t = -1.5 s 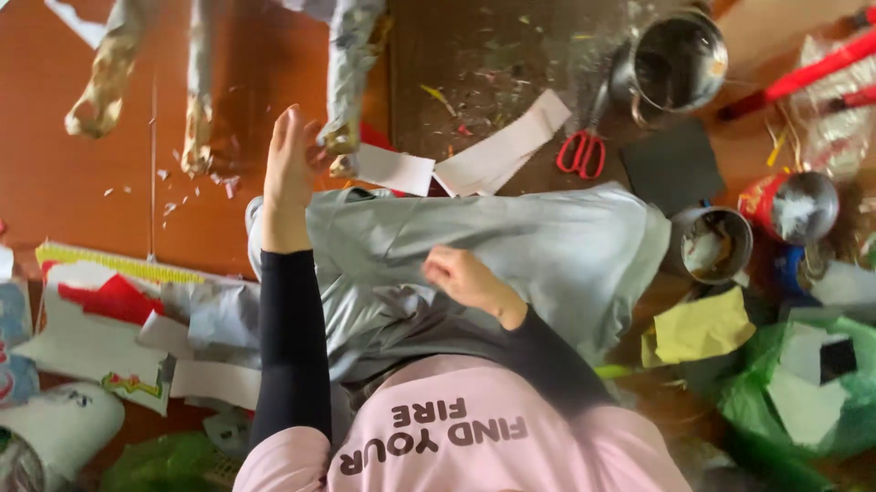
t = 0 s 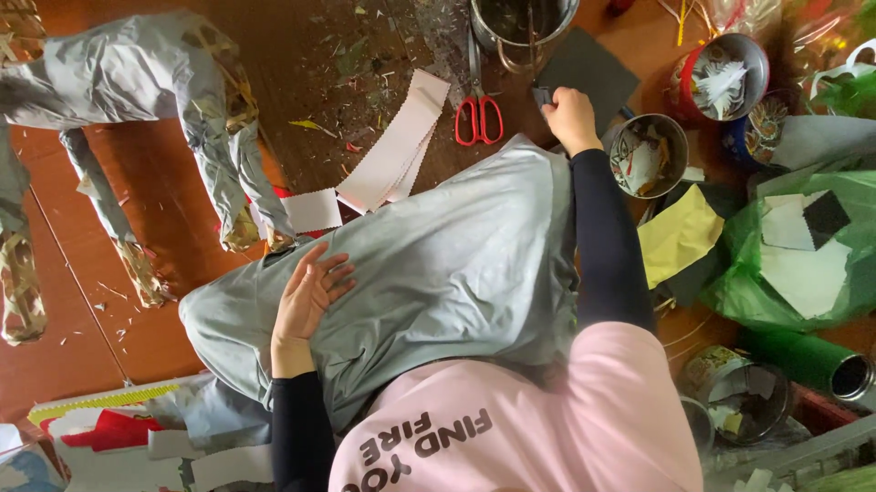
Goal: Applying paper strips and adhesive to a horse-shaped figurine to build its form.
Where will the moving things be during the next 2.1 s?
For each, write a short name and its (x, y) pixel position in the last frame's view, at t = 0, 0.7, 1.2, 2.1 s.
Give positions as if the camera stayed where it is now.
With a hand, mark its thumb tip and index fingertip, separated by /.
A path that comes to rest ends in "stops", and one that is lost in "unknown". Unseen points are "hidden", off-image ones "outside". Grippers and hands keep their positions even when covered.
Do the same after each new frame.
right hand: (545, 105)/(555, 105) (631, 101)/(668, 81) (541, 102)/(559, 92) (541, 109)/(552, 99)

